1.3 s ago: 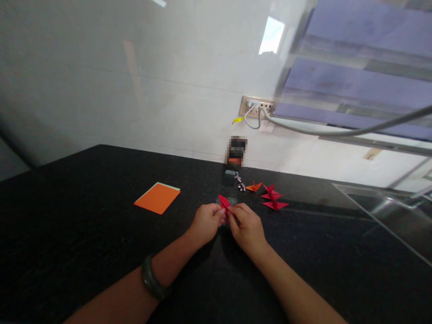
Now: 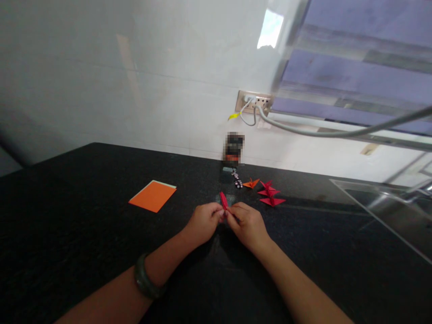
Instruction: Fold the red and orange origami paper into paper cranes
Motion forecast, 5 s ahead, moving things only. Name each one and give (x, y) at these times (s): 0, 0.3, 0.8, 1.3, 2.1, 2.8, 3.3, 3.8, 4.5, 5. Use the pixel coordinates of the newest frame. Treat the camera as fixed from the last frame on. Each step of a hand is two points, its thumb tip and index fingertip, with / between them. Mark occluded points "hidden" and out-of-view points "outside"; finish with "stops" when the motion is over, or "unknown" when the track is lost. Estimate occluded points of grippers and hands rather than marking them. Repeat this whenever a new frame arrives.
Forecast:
left hand: (221, 212)/(226, 217) (222, 212)/(226, 218) (223, 212)/(228, 216) (225, 212)/(229, 216) (222, 209)/(227, 211) (225, 209)/(227, 209) (224, 208)/(222, 203) (225, 209)/(224, 208) (226, 211)/(222, 204) (227, 213)/(227, 204)
right hand: (228, 212)/(225, 215) (229, 212)/(225, 216) (230, 212)/(226, 215) (231, 211)/(228, 214) (230, 209)/(227, 212) (229, 207)/(228, 208) (230, 207)/(229, 208) (228, 209)/(229, 205) stops

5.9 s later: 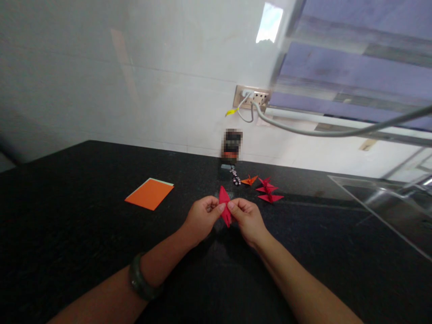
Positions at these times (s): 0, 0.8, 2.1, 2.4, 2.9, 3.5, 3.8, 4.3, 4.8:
left hand: (227, 205)/(224, 210) (225, 202)/(222, 212) (227, 217)/(223, 225) (229, 217)/(226, 226) (230, 217)/(229, 227) (225, 206)/(227, 209) (227, 207)/(228, 208) (227, 212)/(228, 216) (228, 211)/(229, 219)
right hand: (227, 203)/(228, 212) (219, 211)/(222, 217) (221, 215)/(220, 212) (224, 211)/(224, 210) (227, 207)/(226, 208) (240, 194)/(235, 194) (230, 204)/(227, 202) (228, 205)/(227, 206) (229, 206)/(228, 206)

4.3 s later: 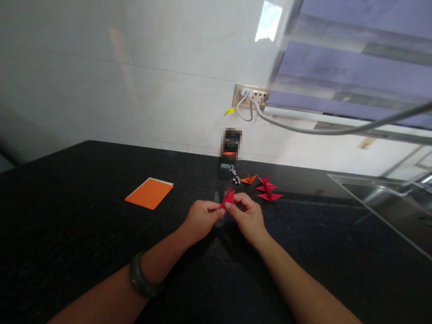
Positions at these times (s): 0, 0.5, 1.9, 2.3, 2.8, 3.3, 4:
partly folded red origami paper: (227, 201) (228, 202) (231, 207) (228, 202) (227, 205) (232, 203) (231, 210)
right hand: (228, 203)/(226, 205) (228, 204)/(227, 205) (226, 204)/(228, 211) (225, 205)/(228, 211) (225, 207)/(231, 215) (234, 197)/(233, 204) (225, 200)/(227, 215)

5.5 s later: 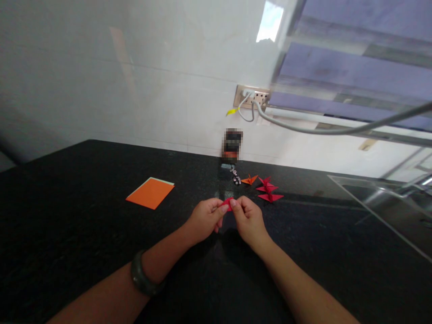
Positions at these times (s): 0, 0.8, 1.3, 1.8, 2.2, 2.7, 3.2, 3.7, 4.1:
left hand: (228, 205)/(227, 213) (224, 202)/(221, 212) (222, 199)/(221, 206) (223, 200)/(222, 206) (224, 203)/(223, 200) (225, 208)/(226, 209) (223, 209)/(226, 210) (222, 208)/(227, 211) (221, 208)/(223, 209)
right hand: (232, 201)/(235, 214) (227, 202)/(228, 212) (234, 199)/(227, 210) (229, 204)/(226, 212) (224, 210)/(224, 211) (229, 206)/(226, 207) (230, 211)/(228, 211) (229, 210)/(222, 201) (228, 208)/(228, 209)

